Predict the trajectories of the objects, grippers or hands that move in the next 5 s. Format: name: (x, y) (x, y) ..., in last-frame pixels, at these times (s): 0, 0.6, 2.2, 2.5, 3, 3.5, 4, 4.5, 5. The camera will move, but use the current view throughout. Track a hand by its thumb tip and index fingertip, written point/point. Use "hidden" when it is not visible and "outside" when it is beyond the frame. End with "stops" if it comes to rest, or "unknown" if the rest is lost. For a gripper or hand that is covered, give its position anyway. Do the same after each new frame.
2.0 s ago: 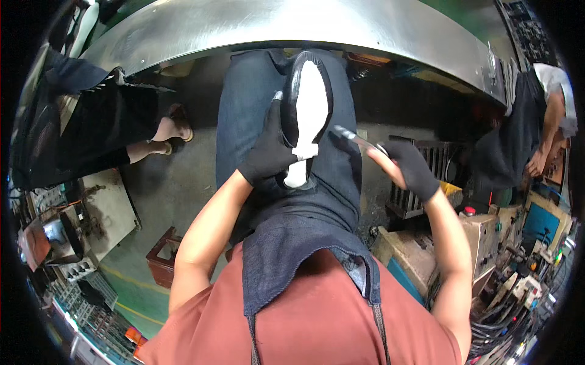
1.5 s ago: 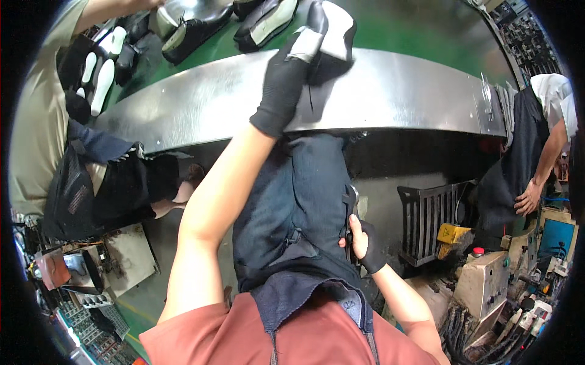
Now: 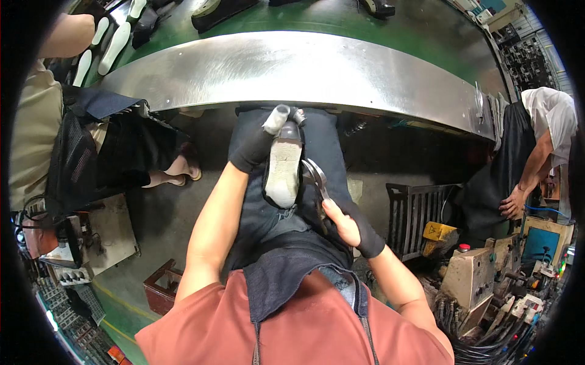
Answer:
metal lasting pliers: (319, 182) (289, 178) (316, 163) (307, 174) (321, 157) (310, 214) (298, 210) (294, 240) (343, 208)
black shoe with white insole: (284, 164) (290, 166) (296, 182) (297, 174) (293, 177) (291, 177) (300, 170) (300, 174) (303, 170)
left hand: (293, 119)/(301, 121) (281, 126)/(300, 137) (299, 198)/(277, 167) (299, 192)/(274, 163) (292, 161)/(276, 140) (274, 204)/(280, 198) (302, 215)/(300, 203) (301, 223)/(277, 183) (309, 186)/(282, 154)
right hand: (326, 199)/(315, 209) (289, 194)/(289, 198) (325, 173)/(333, 185) (314, 182)/(330, 182) (333, 168)/(354, 161) (320, 221)/(329, 234) (307, 219)/(310, 215) (307, 242)/(320, 227) (348, 224)/(352, 231)

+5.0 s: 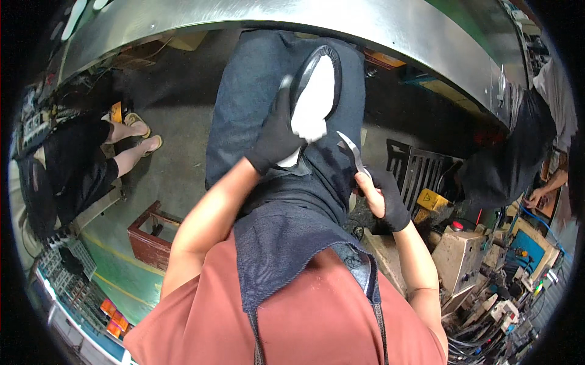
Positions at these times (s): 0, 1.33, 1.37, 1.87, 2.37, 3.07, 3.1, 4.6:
metal lasting pliers: (353, 155) (315, 136) (324, 133) (321, 123) (304, 134) (331, 140) (334, 144) (355, 127)
black shoe with white insole: (313, 102) (304, 95) (306, 97) (319, 97) (321, 98) (318, 104) (319, 104) outside
left hand: (317, 123)/(288, 81) (281, 93)/(286, 84) (279, 89)/(291, 84) (302, 101)/(300, 91) (323, 128)/(301, 80) (315, 141)/(292, 77) (317, 140)/(292, 75) outside
right hand: (357, 176)/(359, 184) (329, 151)/(338, 150) (335, 150)/(343, 150) (343, 143)/(354, 140) (329, 154)/(351, 144) (341, 159)/(353, 158) (349, 162)/(360, 164) (362, 136)/(334, 152)

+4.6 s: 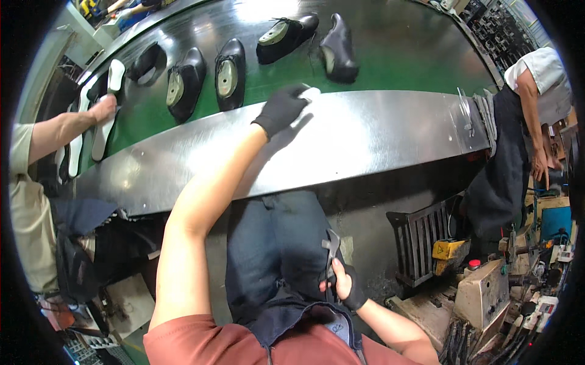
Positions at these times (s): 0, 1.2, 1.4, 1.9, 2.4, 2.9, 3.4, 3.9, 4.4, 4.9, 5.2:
metal lasting pliers: (332, 251) (330, 249) (332, 249) (315, 253) (267, 255) (269, 249) (266, 265) (297, 327) (307, 325) (279, 239) (280, 238)
black shoe with white insole: (286, 37) (289, 62) (247, 136) (251, 279) (254, 273) (248, 269) (241, 275) (233, 304) (267, 296) (266, 261) (266, 259)
left hand: (310, 97)/(309, 87) (278, 59)/(289, 67) (202, 175)/(197, 157) (257, 249)/(255, 228) (219, 210)/(263, 219) (219, 215)/(264, 220) (209, 238)/(253, 245) (236, 300)/(241, 263) (257, 265)/(271, 253) (266, 257)/(253, 236) (277, 266)/(255, 243)
right hand: (339, 258)/(321, 277) (334, 256)/(320, 277) (339, 256)/(319, 272) (323, 266)/(317, 283) (279, 261)/(273, 276) (279, 255)/(272, 259) (266, 279)/(271, 281) (301, 327)/(299, 310) (306, 316)/(301, 298) (284, 245)/(289, 261) (289, 247)/(302, 252)

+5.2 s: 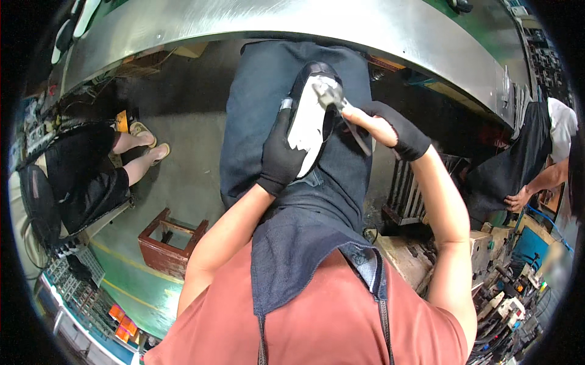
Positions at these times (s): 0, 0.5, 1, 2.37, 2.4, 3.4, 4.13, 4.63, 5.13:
metal lasting pliers: (334, 99) (320, 106) (325, 112) (327, 155) (331, 158) (376, 157) (325, 145) (341, 136) (345, 125)
black shoe with white insole: (310, 119) (303, 117) (308, 123) (310, 117) (310, 119) (244, 131) (328, 110) (321, 98) (316, 106)
left hand: (310, 137)/(290, 103) (305, 120)/(309, 90) (311, 128)/(299, 96) (298, 163)/(294, 146) (293, 161)/(293, 149) (229, 126)/(214, 74) (313, 156)/(295, 121) (315, 124)/(290, 93) (291, 99)/(299, 106)
right hand: (346, 109)/(350, 125) (334, 116)/(350, 125) (338, 138)/(339, 127) (340, 171)/(345, 172) (345, 173)/(350, 174) (377, 177)/(379, 184) (344, 157)/(361, 152) (358, 147)/(375, 147) (360, 141)/(368, 152)

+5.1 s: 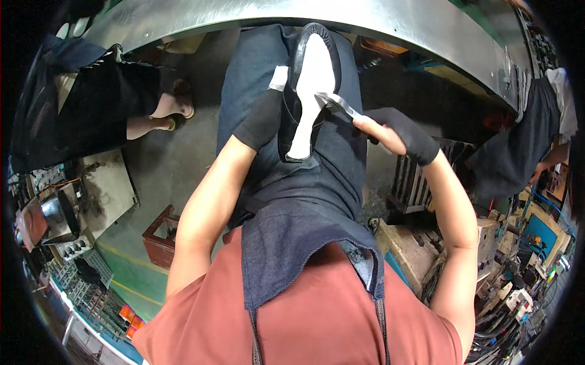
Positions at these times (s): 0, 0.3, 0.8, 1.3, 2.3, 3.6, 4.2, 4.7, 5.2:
metal lasting pliers: (339, 107) (319, 104) (326, 101) (287, 173) (351, 122) (352, 130) (362, 126) (339, 125) (307, 97)
black shoe with white insole: (310, 91) (312, 90) (315, 88) (323, 89) (313, 100) outside outside outside hidden
black shoe with white insole: hidden hidden hidden hidden hidden outside (244, 78) (282, 102) (295, 106)
left hand: (283, 84)/(293, 92) (285, 83)/(299, 92) (301, 92)/(304, 84) (319, 125)/(304, 73) (323, 126)/(300, 73) outside (176, 80)/(178, 51) (299, 36)/(300, 44) (276, 29)/(324, 59)
right hand: (354, 122)/(365, 134) (335, 119)/(353, 120) (337, 118)/(350, 116) (330, 162)/(343, 138) (355, 137)/(343, 159) (354, 141)/(341, 158) (369, 135)/(343, 153) (342, 146)/(330, 161) (315, 119)/(315, 141)

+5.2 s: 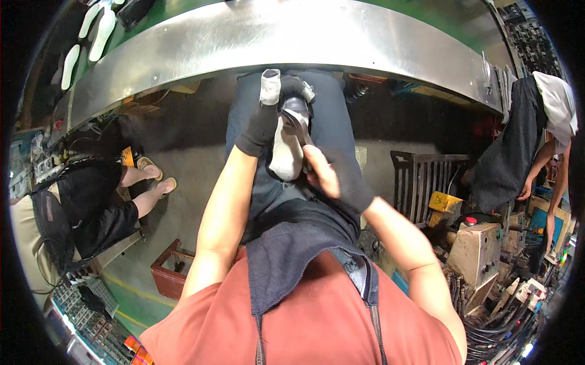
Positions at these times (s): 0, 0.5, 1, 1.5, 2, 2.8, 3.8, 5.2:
metal lasting pliers: (299, 132) (303, 132) (289, 150) (319, 239) (306, 127) (304, 129) (322, 163) (331, 167)
black shoe with white insole: (289, 141) (288, 141) (284, 136) (297, 195) (288, 130) (296, 134) (294, 139) (319, 136)
left hand: (269, 78)/(310, 99) (267, 78)/(304, 97) (267, 95)/(296, 104) (270, 151)/(293, 142) (268, 111)/(262, 92) (296, 145)/(275, 119) (278, 161)/(287, 154) (308, 176)/(293, 145)
right hand: (306, 151)/(309, 170) (315, 142)/(298, 145) (289, 167)/(290, 171) (321, 240)/(328, 223) (315, 151)/(325, 167) (316, 136)/(335, 134) (333, 174)/(342, 190) (342, 179)/(356, 183)

